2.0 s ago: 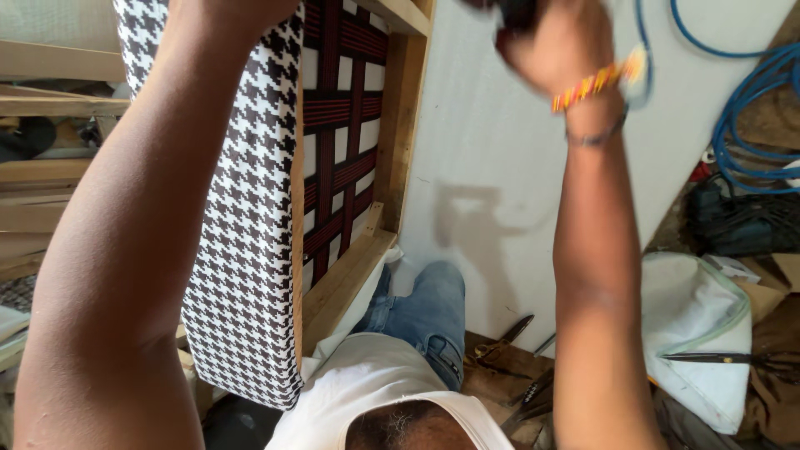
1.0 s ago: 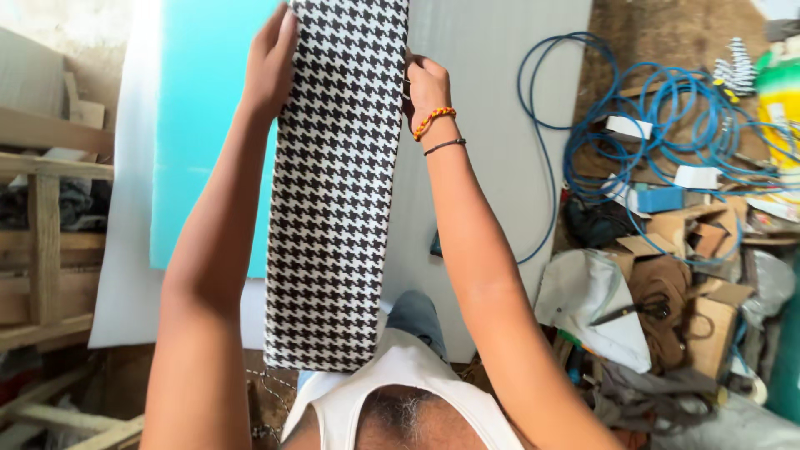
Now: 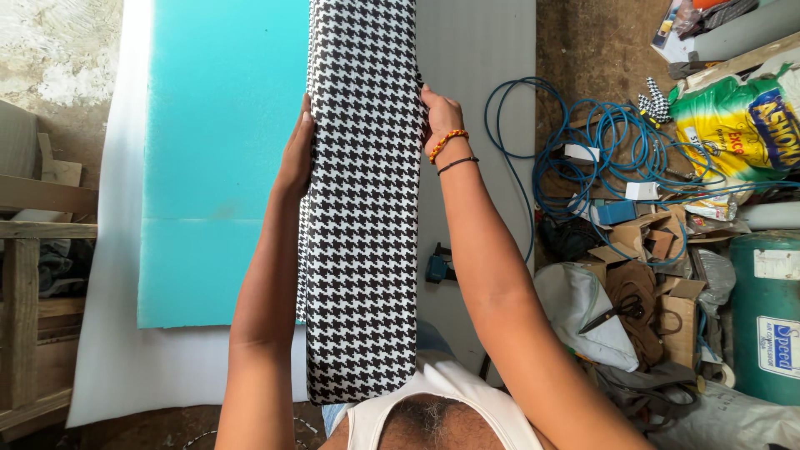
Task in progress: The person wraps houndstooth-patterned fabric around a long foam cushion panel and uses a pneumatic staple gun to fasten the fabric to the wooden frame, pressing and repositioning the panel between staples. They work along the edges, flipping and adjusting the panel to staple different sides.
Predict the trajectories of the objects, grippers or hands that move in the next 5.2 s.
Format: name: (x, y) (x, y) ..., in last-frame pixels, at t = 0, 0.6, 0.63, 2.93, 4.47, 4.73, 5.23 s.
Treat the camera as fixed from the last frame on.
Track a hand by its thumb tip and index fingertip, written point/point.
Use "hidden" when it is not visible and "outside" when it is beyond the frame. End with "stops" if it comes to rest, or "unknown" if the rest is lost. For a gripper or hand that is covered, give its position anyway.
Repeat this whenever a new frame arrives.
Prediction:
houndstooth-covered panel on wooden frame: (362, 200) (359, 201) (359, 200) (357, 218) (345, 211) (347, 225) (338, 226)
left hand: (312, 96)/(306, 72) (324, 46)/(314, 20) (317, 44)/(307, 18) (431, 108)/(429, 74) (388, 46)/(372, 7) (394, 91)/(387, 56) (372, 106)/(362, 79)
right hand: (425, 83)/(414, 91) (419, 84)/(411, 104) (419, 85)/(409, 100) (410, 85)/(394, 77) (397, 63)/(379, 86) (390, 74)/(367, 70) (378, 119)/(360, 123)

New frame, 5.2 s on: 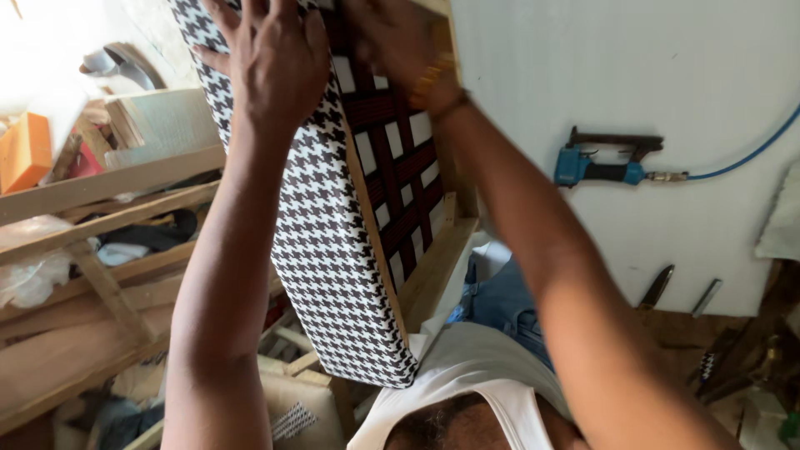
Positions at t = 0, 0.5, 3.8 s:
blue pneumatic staple gun: (604, 161) (600, 155) (592, 176)
houndstooth-covered panel on wooden frame: (325, 206) (319, 225) (377, 187)
left hand: (312, 18)/outside (301, 35)/(291, 69) unknown
right hand: (365, 7)/(359, 18) (585, 182)/(601, 159) (416, 57)/(416, 66)

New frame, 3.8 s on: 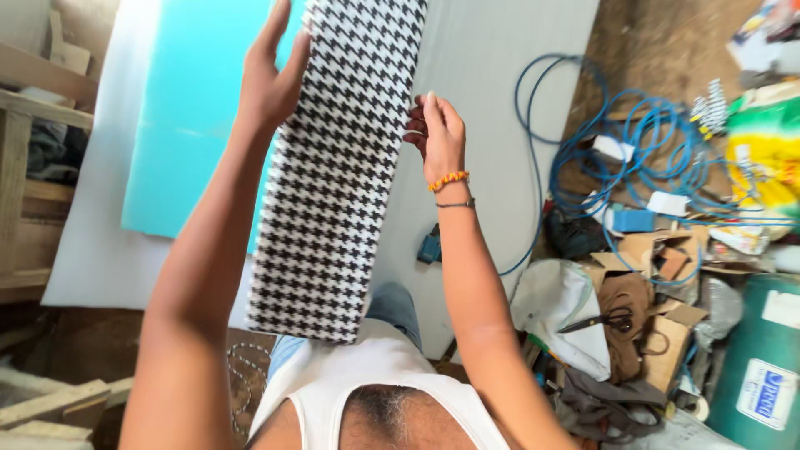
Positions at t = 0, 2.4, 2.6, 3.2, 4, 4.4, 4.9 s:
blue pneumatic staple gun: (430, 246) (430, 246) (430, 246) (430, 246) (445, 253) (431, 234) (409, 119)
houndstooth-covered panel on wooden frame: (340, 175) (349, 170) (332, 163) (321, 186) (324, 170) (329, 182) (330, 183)
right hand: (431, 101)/(419, 108) (431, 78)/(415, 92) (412, 83)/(399, 101) (383, 85)/(368, 103) (438, 257)/(444, 248) (430, 247)/(438, 243) (401, 141)/(412, 130)

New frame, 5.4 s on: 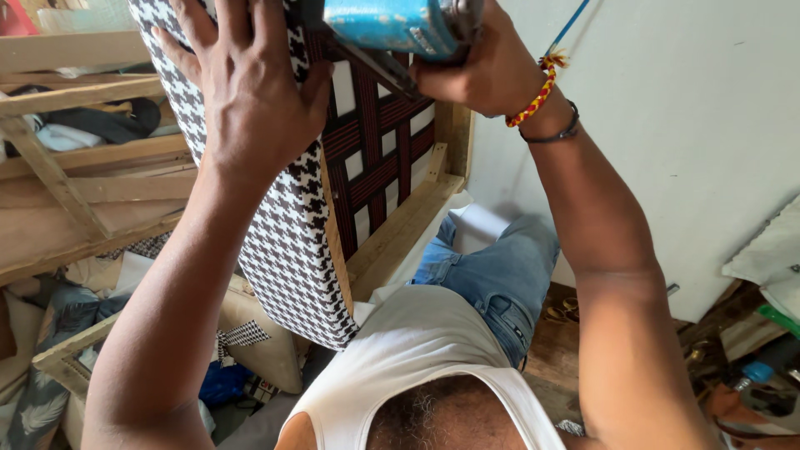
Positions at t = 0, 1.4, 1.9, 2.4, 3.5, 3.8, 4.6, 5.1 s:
blue pneumatic staple gun: (398, 35) (601, 188) stops
houndstooth-covered panel on wooden frame: (278, 200) hidden (336, 149) (371, 137) (408, 123) (349, 163) (324, 139) (315, 170)
right hand: (417, 78)/(423, 41) (448, 125)/(447, 127) (384, 94)/(371, 93) (482, 32)/(486, 80) (473, 66)/(468, 46) (422, 107)/(422, 72) (407, 81)/(406, 101) (389, 108)/(370, 109)

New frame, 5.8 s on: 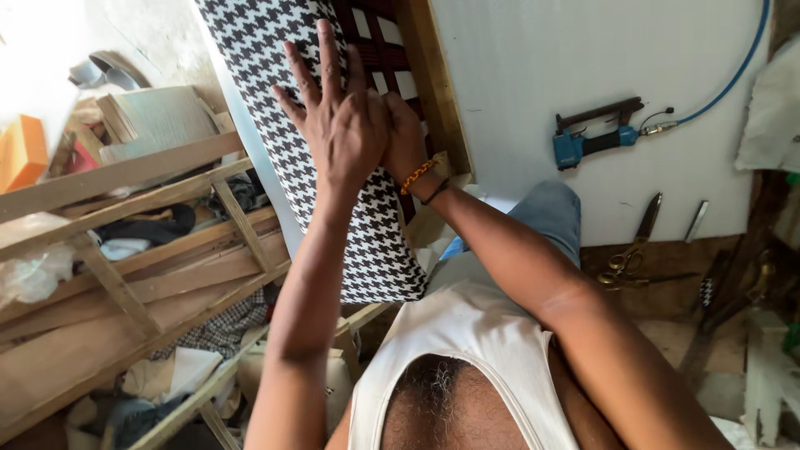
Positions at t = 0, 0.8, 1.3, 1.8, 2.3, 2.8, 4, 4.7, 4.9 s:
blue pneumatic staple gun: (595, 135) (595, 134) (588, 131) (473, 52) (455, 70) (446, 112) hidden hidden hidden
houndstooth-covered panel on wooden frame: (335, 156) (318, 151) (336, 187) (351, 205) (352, 208) (353, 223) (373, 219) (381, 174) (393, 171)
left hand: (367, 97)/(351, 53) (352, 133)/(345, 82) (357, 146)/(313, 99) (364, 149)/(349, 104) (367, 155)/(353, 110) (371, 154)/(357, 131) (307, 184)/(299, 167) (333, 218)/(327, 182) (336, 202)/(320, 164)
right hand: (374, 106)/(376, 116) (584, 156)/(585, 134) (588, 153)/(586, 139) (472, 92)/(466, 93) (451, 103)/(455, 107) (460, 141)/(459, 142) (419, 131)/(420, 130) (444, 112)/(438, 122) (465, 93)/(461, 110)

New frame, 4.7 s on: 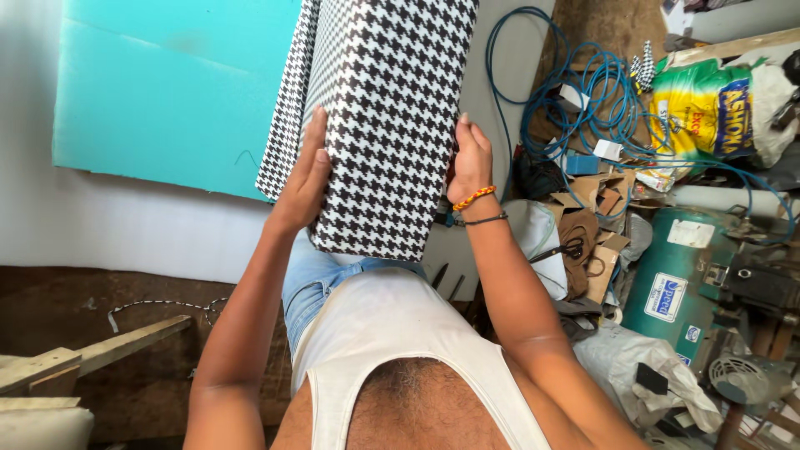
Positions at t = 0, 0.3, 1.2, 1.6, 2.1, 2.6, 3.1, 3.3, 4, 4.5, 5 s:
blue pneumatic staple gun: hidden hidden (452, 206) (452, 206) (452, 206) (452, 206) (452, 206) (444, 208) (429, 195) (474, 130) (466, 136)
houndstooth-covered panel on wooden frame: (388, 131) (386, 137) (378, 143) (372, 151) (343, 132) (358, 137) (372, 126) (376, 128) (371, 147) (346, 155) (343, 161)
left hand: (320, 144)/(319, 104) (339, 128)/(331, 82) (358, 91)/(346, 42) (422, 120)/(407, 70) unknown
right hand: (466, 116)/(448, 121) (466, 116)/(447, 127) (443, 119)/(424, 120) (438, 121)/(418, 124) (412, 116)/(391, 120) (393, 121)/(374, 131) (386, 161)/(384, 163) (414, 212)/(428, 206) (421, 209)/(424, 202) (434, 145)/(437, 131) (425, 154)/(424, 138)

